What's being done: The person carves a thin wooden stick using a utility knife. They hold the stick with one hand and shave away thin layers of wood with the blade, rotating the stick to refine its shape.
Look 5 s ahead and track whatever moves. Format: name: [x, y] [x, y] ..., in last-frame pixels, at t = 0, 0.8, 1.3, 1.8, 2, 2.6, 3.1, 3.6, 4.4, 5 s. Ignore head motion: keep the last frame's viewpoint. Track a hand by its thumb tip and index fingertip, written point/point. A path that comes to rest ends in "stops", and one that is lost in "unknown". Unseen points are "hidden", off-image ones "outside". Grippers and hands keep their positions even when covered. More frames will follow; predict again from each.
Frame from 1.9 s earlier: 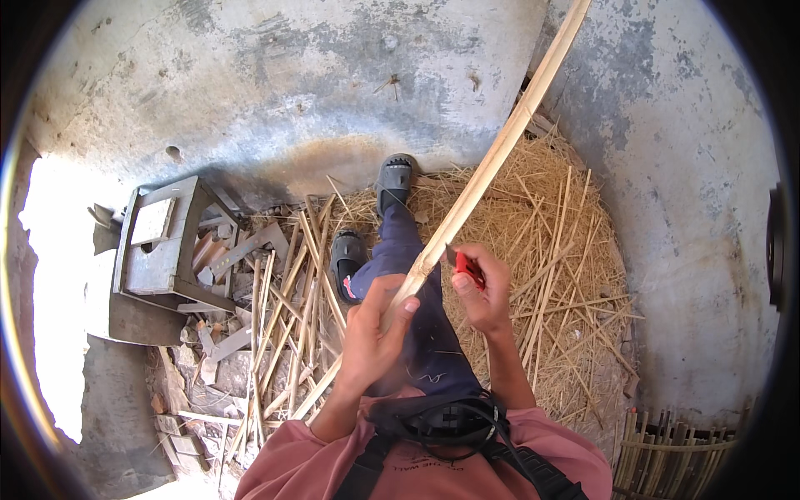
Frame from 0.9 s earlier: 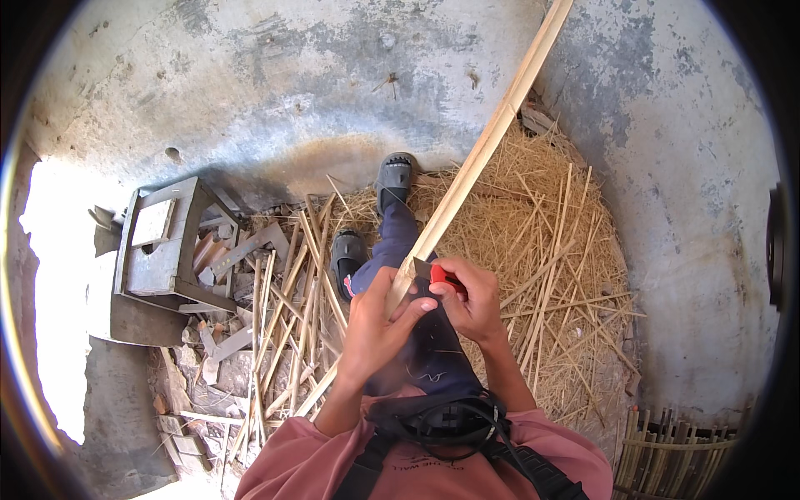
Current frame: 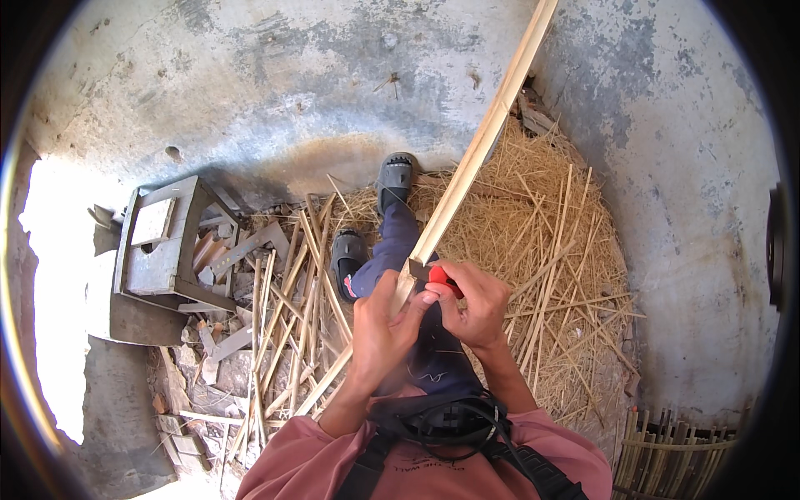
long thin wooden stick: [429, 237] [430, 236] [420, 254] [412, 263] [410, 264] [409, 278] [405, 280] [382, 268] [406, 252] [410, 251]
red utility knife: [439, 276] [441, 272] [465, 229] [477, 177] [479, 167] [511, 121] [505, 119] [558, 167] [464, 252] [486, 282]
left hand: [434, 291]/[414, 278] [428, 288]/[420, 286] [415, 300]/[404, 303] [397, 313]/[391, 317] [393, 317]/[387, 322] [386, 337]/[375, 346] [382, 346]/[379, 350] [361, 331]/[361, 338] [390, 301]/[391, 310] [393, 291]/[398, 304]
right hand: [430, 282]/[436, 265] [433, 274]/[441, 259] [454, 231]/[462, 219] [469, 179]/[475, 170] [472, 167]/[475, 161] [504, 121]/[507, 121] [508, 118]/[512, 115] [543, 162]/[543, 169] [425, 264]/[421, 258] [459, 311]/[464, 308]

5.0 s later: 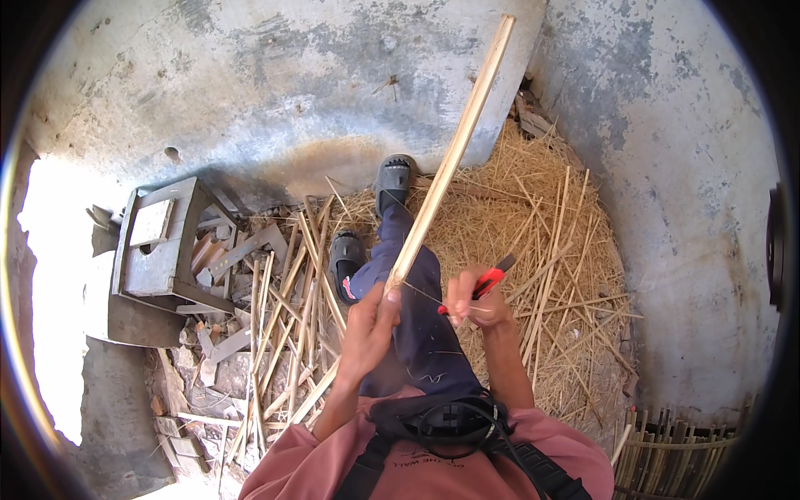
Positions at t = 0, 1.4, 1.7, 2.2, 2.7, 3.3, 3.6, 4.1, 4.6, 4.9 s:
long thin wooden stick: [409, 252] [407, 244] [403, 242] [420, 247] [423, 246] [429, 249] [421, 247] stops
red utility knife: [485, 282] [439, 293] [487, 247] [471, 261] [464, 261] [524, 241] [478, 271] [426, 300] stops
left hand: [393, 292]/[397, 305] [393, 287]/[399, 304] [388, 288]/[395, 311] [406, 296]/[412, 308] [406, 295]/[405, 307] [407, 296]/[410, 318] [419, 304]/[410, 316] [434, 315]/[427, 289] [429, 309]/[420, 298] [427, 309]/[418, 304]
right hand: [458, 311]/[464, 308] [406, 289]/[409, 288] [455, 251]/[458, 234] [428, 259]/[424, 252] [430, 258]/[427, 257] [500, 231]/[502, 217] [464, 280]/[465, 258] [422, 306]/[423, 289] stops

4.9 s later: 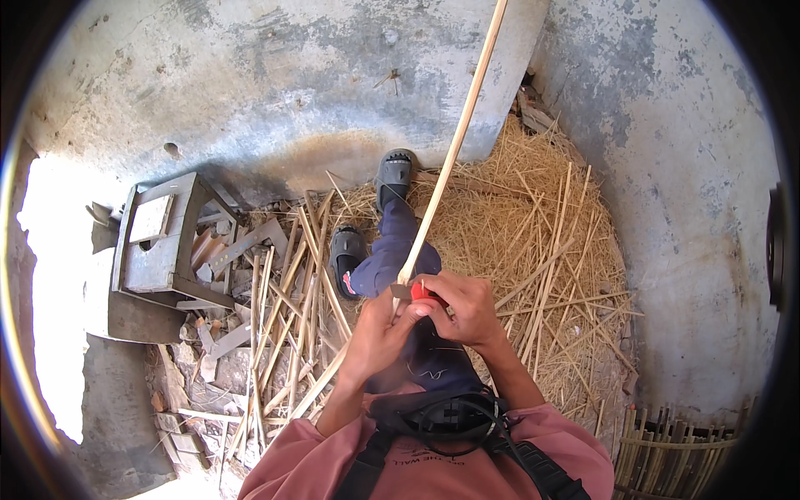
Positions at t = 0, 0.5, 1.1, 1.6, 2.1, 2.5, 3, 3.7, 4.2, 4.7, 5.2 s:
long thin wooden stick: [418, 244] [415, 237] [421, 240] [412, 233] [420, 235] [439, 266] [433, 262] [425, 245] stops
red utility knife: [422, 292] [422, 281] [427, 284] [417, 279] [426, 274] [491, 211] [481, 230] [425, 295] [424, 292] [427, 282] [431, 270]
left hand: [428, 306]/[419, 300] [426, 292]/[416, 299] [429, 300]/[403, 286] [419, 292]/[398, 286] [416, 290]/[401, 291] [421, 314]/[407, 317] [404, 315]/[397, 316] [425, 304]/[407, 294] [424, 300]/[412, 292] [420, 307]/[402, 287] [419, 311]/[399, 296]
right hand: [421, 299]/[422, 281] [417, 291]/[422, 270] [422, 294]/[420, 275] [414, 286]/[417, 266] [420, 282]/[424, 260] [477, 219]/[482, 209] [469, 237]/[474, 230] [418, 304]/[420, 287] [416, 297]/[421, 279] [419, 290]/[424, 271] [427, 272]/[433, 257]

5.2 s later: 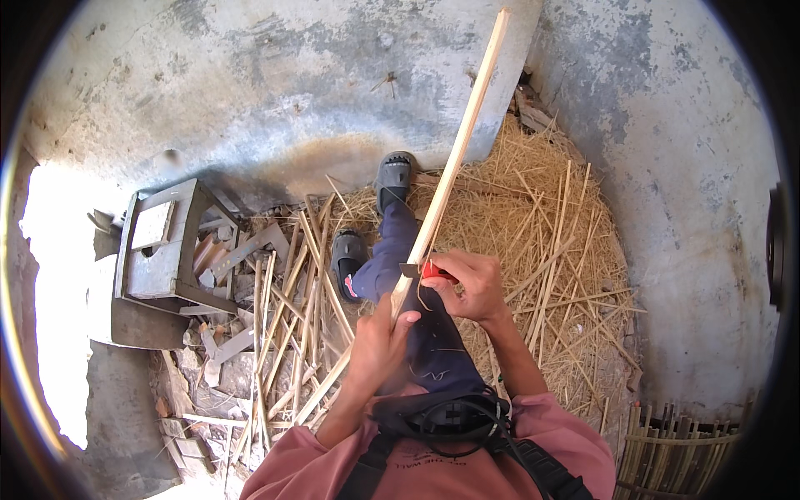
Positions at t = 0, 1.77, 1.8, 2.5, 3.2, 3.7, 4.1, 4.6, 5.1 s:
long thin wooden stick: [420, 246] [419, 271] [419, 273] [434, 267] [428, 247] [426, 247] [427, 247] [424, 246] [423, 242]
red utility knife: [431, 271] [510, 208] [509, 208] [531, 215] [432, 300] [428, 296] [427, 298] [427, 294] [428, 286]
left hand: [420, 312]/[400, 297] [387, 317]/[379, 326] [389, 317]/[379, 326] [418, 307]/[412, 310] [442, 321]/[412, 276] [440, 315]/[425, 267] [439, 315]/[434, 274] [437, 309]/[432, 276] [434, 299]/[422, 268]
right hand: [428, 273]/[433, 258] [501, 182]/[487, 178] [498, 185]/[485, 180] [512, 195]/[506, 181] [419, 311]/[426, 288] [421, 307]/[422, 285] [423, 308]/[423, 286] [425, 302]/[424, 280] [421, 296]/[425, 273]

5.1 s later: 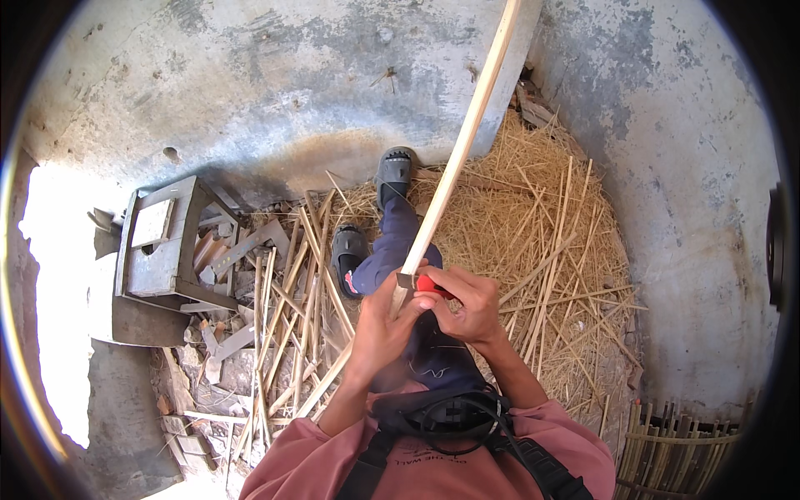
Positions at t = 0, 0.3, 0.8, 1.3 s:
long thin wooden stick: [422, 239] [427, 242] [420, 246] [437, 269]
red utility knife: [428, 284] [438, 272] [445, 258] [502, 204]
left hand: [433, 297]/[421, 265] [429, 301]/[419, 272] [419, 311]/[413, 284] [410, 318]/[421, 308]
right hand: [421, 293]/[425, 271] [429, 281]/[430, 259] [433, 266]/[438, 244] [478, 215]/[484, 201]

